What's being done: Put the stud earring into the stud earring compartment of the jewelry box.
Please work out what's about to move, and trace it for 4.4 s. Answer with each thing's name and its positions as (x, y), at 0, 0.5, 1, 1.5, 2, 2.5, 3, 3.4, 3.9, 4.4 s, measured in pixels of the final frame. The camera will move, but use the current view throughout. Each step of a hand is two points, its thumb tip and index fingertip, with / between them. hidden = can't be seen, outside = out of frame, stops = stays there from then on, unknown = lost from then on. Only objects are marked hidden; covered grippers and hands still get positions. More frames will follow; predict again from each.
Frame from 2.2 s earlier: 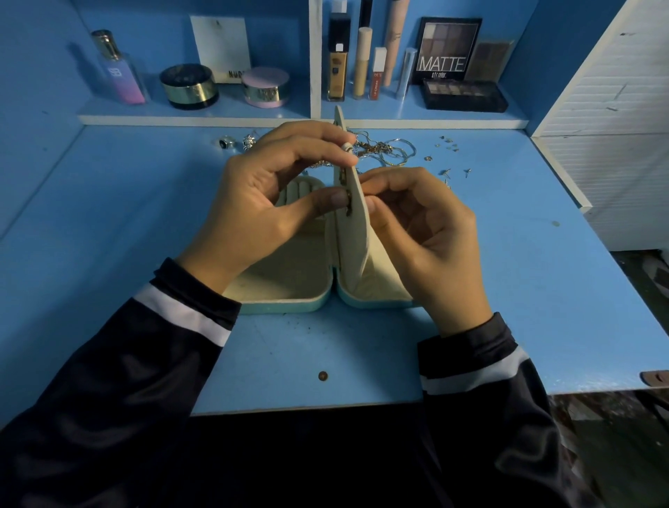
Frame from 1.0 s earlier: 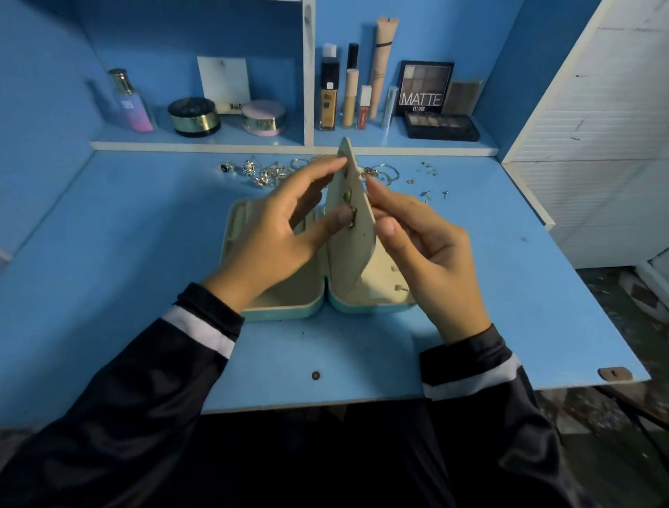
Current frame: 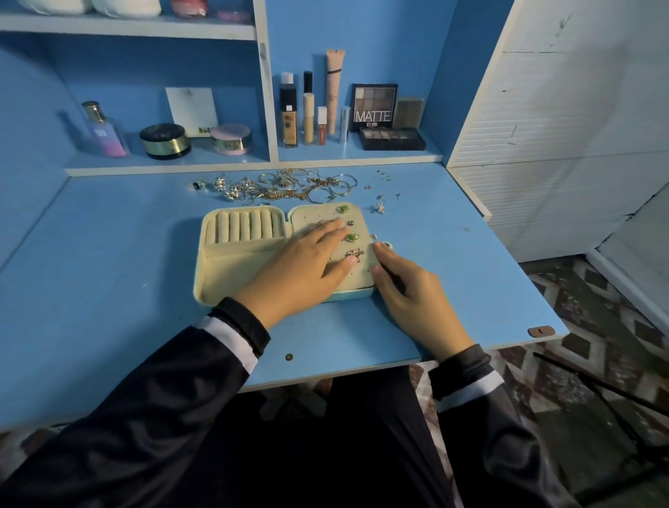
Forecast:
left hand: (355, 254)/(349, 221) (352, 233)/(354, 220) (364, 182)/(368, 178) (368, 186)/(371, 186) (370, 181)/(372, 182) (369, 181)/(372, 176) (369, 177)/(369, 174) stops
right hand: (374, 270)/(372, 244) (385, 243)/(378, 240) (409, 187)/(406, 185) (399, 180)/(393, 178) (397, 181)/(391, 181) (397, 182)/(393, 180) (396, 181)/(390, 179) (398, 181)/(392, 181) (393, 180)/(389, 179) (388, 178)/(383, 178)

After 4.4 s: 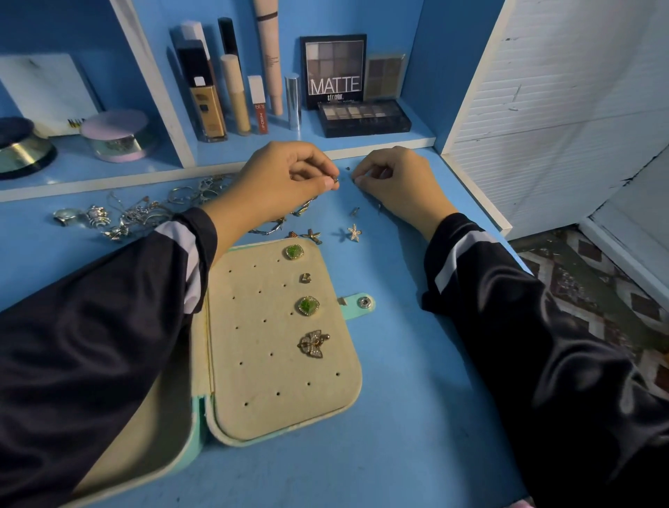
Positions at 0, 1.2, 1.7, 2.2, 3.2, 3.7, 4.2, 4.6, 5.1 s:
beige perforated earring panel of the jewelry box: (281, 338) (281, 338) (281, 338) (274, 332) (237, 334) (219, 335) (202, 337) (184, 342) (166, 348)
heart-shaped stud earring: (336, 180) hidden (308, 355) (293, 368) (274, 397) hidden hidden hidden hidden
tiny earring back: (353, 179) hidden hidden hidden hidden hidden hidden hidden (166, 397)
left hand: (332, 182)/(335, 175) (290, 269)/(296, 258) (299, 353)/(305, 347) (287, 374)/(294, 364) (263, 400)/(281, 384) (241, 386)/(254, 370) (219, 357)/(214, 297) (178, 363)/(175, 316) (156, 373)/(129, 332)
right hand: (363, 178)/(355, 179) (350, 262)/(347, 266) (357, 334)/(355, 342) (359, 335)/(356, 342) (320, 333)/(316, 337) (295, 346)/(293, 346) (268, 346)/(257, 347) (234, 366)/(229, 366) (160, 425)/(182, 392)

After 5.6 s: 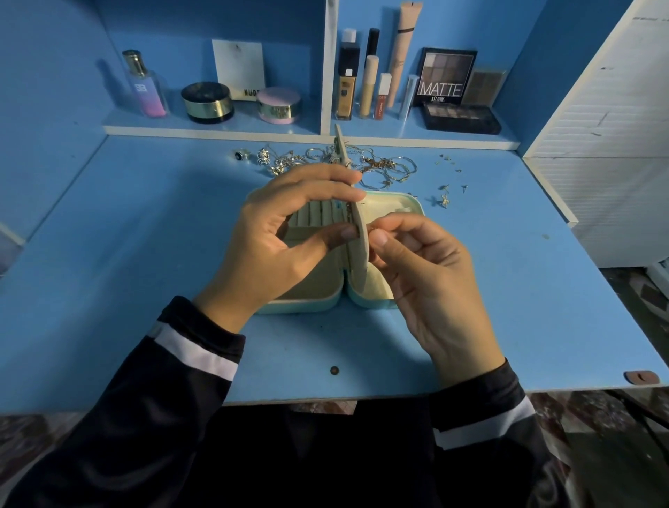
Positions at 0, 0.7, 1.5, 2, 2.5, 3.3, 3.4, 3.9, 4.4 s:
beige perforated earring panel of the jewelry box: (355, 218) (356, 216) (355, 216) (354, 217) (354, 217) (365, 209) (369, 211) (399, 229) (397, 245)
left hand: (354, 223)/(355, 192) (355, 224)/(356, 193) (354, 223)/(355, 192) (352, 222)/(353, 190) (352, 222)/(354, 186) (371, 217)/(359, 161) (373, 220)/(363, 164) (394, 249)/(388, 202) (397, 262)/(395, 217)
right hand: (378, 243)/(374, 230) (371, 237)/(374, 232) (370, 236)/(371, 233) (367, 235)/(364, 228) (367, 233)/(365, 229) (382, 244)/(382, 195) (389, 241)/(390, 194) (443, 271)/(456, 230) (437, 294)/(447, 263)

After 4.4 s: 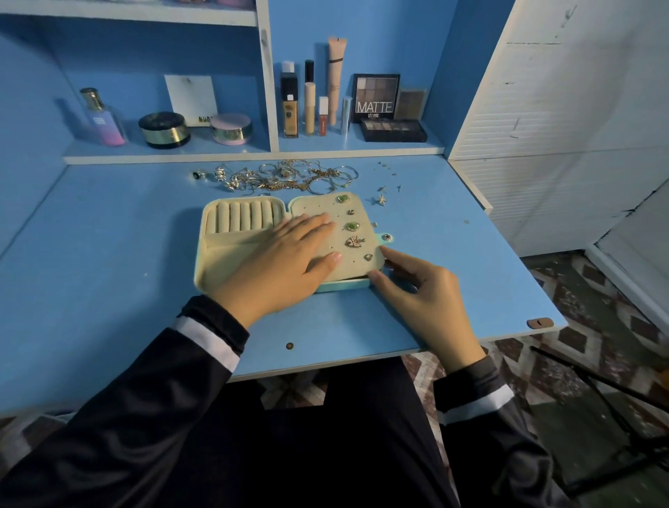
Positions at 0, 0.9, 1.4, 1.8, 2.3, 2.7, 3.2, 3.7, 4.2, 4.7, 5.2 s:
small silver stud earring: (382, 190) (382, 190) (382, 190) (382, 190) (384, 187) (382, 176) (381, 162) hidden hidden hidden hidden
left hand: (337, 251)/(335, 215) (357, 185)/(360, 187) (381, 181)/(391, 183) (380, 184)/(390, 186) (381, 183)/(383, 185) (375, 164)/(379, 164) (372, 161)/(378, 163) (372, 159)/(373, 156) (341, 175)/(344, 173) (322, 196)/(329, 193) (324, 197)/(329, 192)
right hand: (373, 274)/(380, 248) (407, 204)/(408, 203) (412, 177)/(410, 174) (409, 177)/(406, 172) (404, 170)/(401, 167) (394, 164)/(393, 167) (396, 163)/(392, 167) (398, 159)/(394, 162) (369, 180)/(367, 182) (360, 196)/(357, 200) (359, 195)/(356, 197)

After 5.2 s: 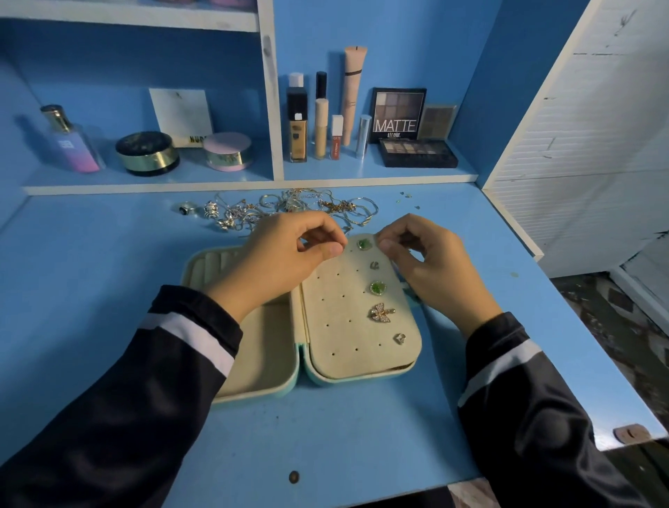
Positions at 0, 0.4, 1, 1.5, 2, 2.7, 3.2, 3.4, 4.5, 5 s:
beige perforated earring panel of the jewelry box: (358, 308) (361, 304) (361, 303) (361, 302) (361, 301) (352, 289) (326, 281) (319, 280) (310, 283) (311, 283)
left hand: (341, 248)/(347, 244) (342, 245)/(350, 244) (343, 242)/(350, 242) (346, 241)/(352, 239) (344, 236)/(346, 231) (335, 228)/(345, 198) (312, 218)/(314, 187) (303, 219)/(304, 190) (290, 222)/(292, 193) (289, 220)/(291, 192)
right hand: (384, 244)/(381, 247) (385, 232)/(384, 233) (386, 227)/(385, 230) (386, 227)/(384, 228) (385, 226)/(385, 227) (393, 200)/(387, 204) (333, 206)/(337, 200) (326, 207)/(325, 198) (312, 221)/(308, 215) (311, 222)/(307, 216)

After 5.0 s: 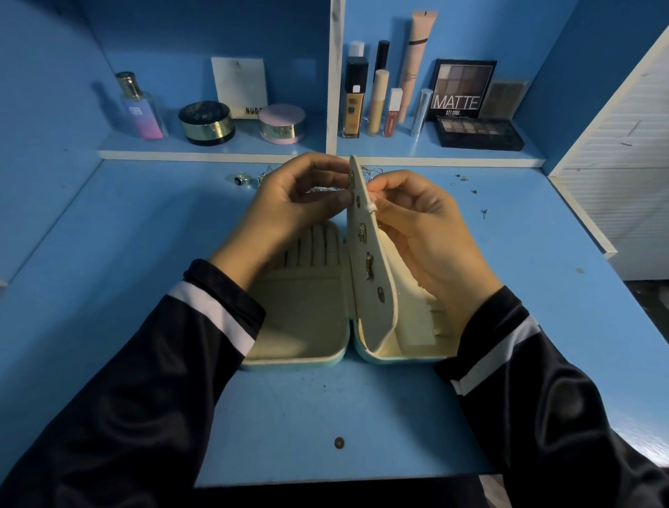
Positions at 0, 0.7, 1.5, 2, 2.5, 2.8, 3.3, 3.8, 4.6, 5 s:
beige perforated earring panel of the jewelry box: (371, 259) (369, 258) (372, 259) (372, 258) (371, 257) (371, 258) (370, 257) (370, 257) (383, 256) (397, 259)
left hand: (350, 194)/(352, 166) (351, 197)/(351, 168) (353, 195)/(353, 165) (351, 196)/(352, 168) (352, 196)/(352, 167) (357, 197)/(352, 168) (349, 198)/(351, 168) (357, 198)/(352, 168) (369, 194)/(373, 166) (386, 207)/(390, 170)
right hand: (368, 198)/(365, 192) (369, 200)/(365, 191) (365, 198)/(361, 190) (367, 196)/(365, 191) (366, 196)/(361, 193) (366, 198)/(361, 193) (364, 198)/(360, 188) (365, 201)/(361, 189) (401, 185)/(393, 164) (426, 195)/(412, 175)

